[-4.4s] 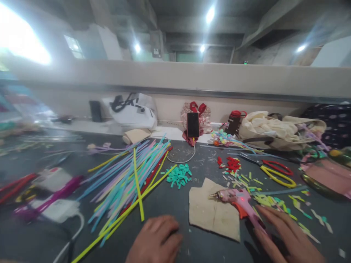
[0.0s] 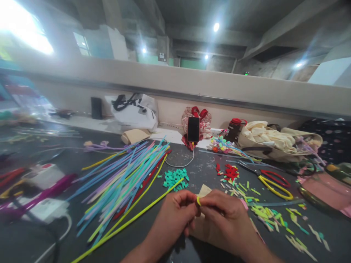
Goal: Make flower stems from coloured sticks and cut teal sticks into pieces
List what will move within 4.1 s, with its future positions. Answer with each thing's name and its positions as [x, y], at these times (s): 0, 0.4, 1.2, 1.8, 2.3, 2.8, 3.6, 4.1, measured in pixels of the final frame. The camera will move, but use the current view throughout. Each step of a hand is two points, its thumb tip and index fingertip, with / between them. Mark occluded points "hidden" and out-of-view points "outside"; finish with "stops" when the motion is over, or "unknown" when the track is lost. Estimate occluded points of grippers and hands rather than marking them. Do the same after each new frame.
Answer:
yellow pipe cleaner: [198, 202] [179, 229] [191, 231] [183, 239] [182, 237] [179, 241] [182, 230] [183, 232]
left hand: [200, 207]/[200, 209] [197, 200]/[199, 211] [203, 219]/[193, 242] [202, 222]/[198, 225] [201, 220]/[197, 221] [197, 219]/[194, 214] [193, 201]/[190, 204] [194, 207]/[194, 211]
right hand: [202, 211]/[197, 214] [199, 218]/[195, 215] [198, 227]/[198, 222] [200, 226]/[204, 225] [203, 215]/[199, 216] [199, 214]/[198, 217] [197, 201]/[193, 206] [199, 207]/[193, 210]

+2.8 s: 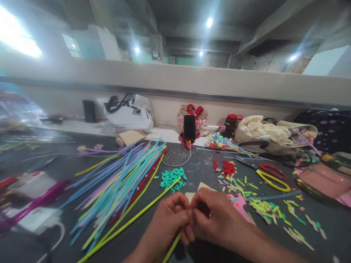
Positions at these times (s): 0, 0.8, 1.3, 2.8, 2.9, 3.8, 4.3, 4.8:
yellow pipe cleaner: [175, 242] [178, 231] [179, 232] [197, 210] [197, 215] [202, 223] [203, 220] [200, 208]
left hand: [193, 218]/[191, 214] [189, 200]/[186, 204] [190, 207]/[190, 211] [200, 214]/[195, 221] [201, 216]/[196, 223] [203, 226]/[197, 229] [203, 224]/[196, 229] [200, 214]/[193, 222]
right hand: [196, 213]/[195, 216] [192, 201]/[189, 206] [195, 206]/[189, 210] [209, 206]/[196, 196] [206, 213]/[197, 208] [209, 222]/[206, 223] [213, 213]/[206, 217] [211, 194]/[205, 194]

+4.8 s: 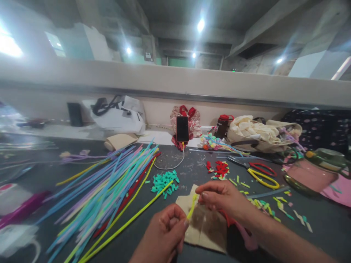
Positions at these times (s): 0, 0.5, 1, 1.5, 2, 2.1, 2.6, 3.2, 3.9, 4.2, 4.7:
yellow pipe cleaner: [191, 213] [165, 243] [179, 223] outside outside outside [163, 237] [160, 247] [163, 241] stops
left hand: [191, 219]/[184, 228] [184, 209]/[182, 217] [184, 222]/[179, 228] [179, 208]/[178, 221] [177, 205]/[178, 221] [177, 204]/[178, 223] [174, 203]/[181, 211] [179, 205]/[181, 218] [177, 207]/[179, 221] [179, 208]/[178, 224] [177, 204]/[178, 221]
right hand: [202, 197]/[196, 197] [183, 205]/[183, 214] [183, 226]/[181, 218] [180, 211]/[179, 210] [177, 203]/[175, 211] [177, 203]/[175, 212] [179, 190]/[173, 198] [177, 202]/[180, 208] [180, 209]/[178, 205] [180, 211]/[178, 209] [180, 204]/[176, 205]

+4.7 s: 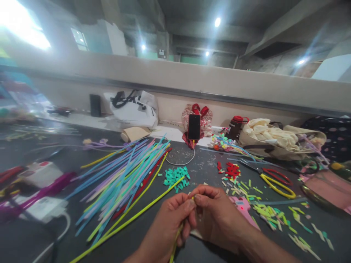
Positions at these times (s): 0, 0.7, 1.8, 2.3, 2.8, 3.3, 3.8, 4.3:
yellow pipe cleaner: [179, 232] [184, 226] [184, 231] [204, 226] [188, 238] [191, 227] [203, 232] [195, 236]
long yellow pipe cleaner: [132, 218] [132, 218] [132, 218] [134, 208] [137, 205] stops
left hand: [193, 198]/[193, 214] [196, 200]/[197, 217] [198, 201]/[200, 212] [161, 191]/[162, 187] [200, 215]/[199, 223] [197, 206]/[195, 218] [192, 198]/[192, 200] [196, 202]/[193, 209]
right hand: [196, 199]/[192, 199] [196, 203]/[194, 202] [200, 193]/[197, 192] [209, 201]/[207, 195] [198, 206]/[199, 205] [196, 200]/[192, 199] [191, 208]/[192, 217] [191, 219]/[190, 225]

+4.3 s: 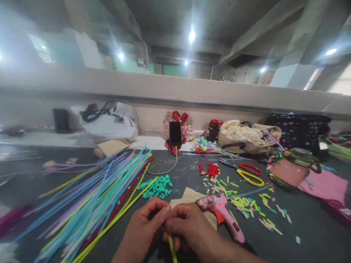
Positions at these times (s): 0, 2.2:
yellow pipe cleaner: [171, 243] [198, 240]
left hand: [172, 208]/[170, 216] [191, 248]/[194, 256]
right hand: [168, 227]/[167, 233] [234, 216]/[233, 220]

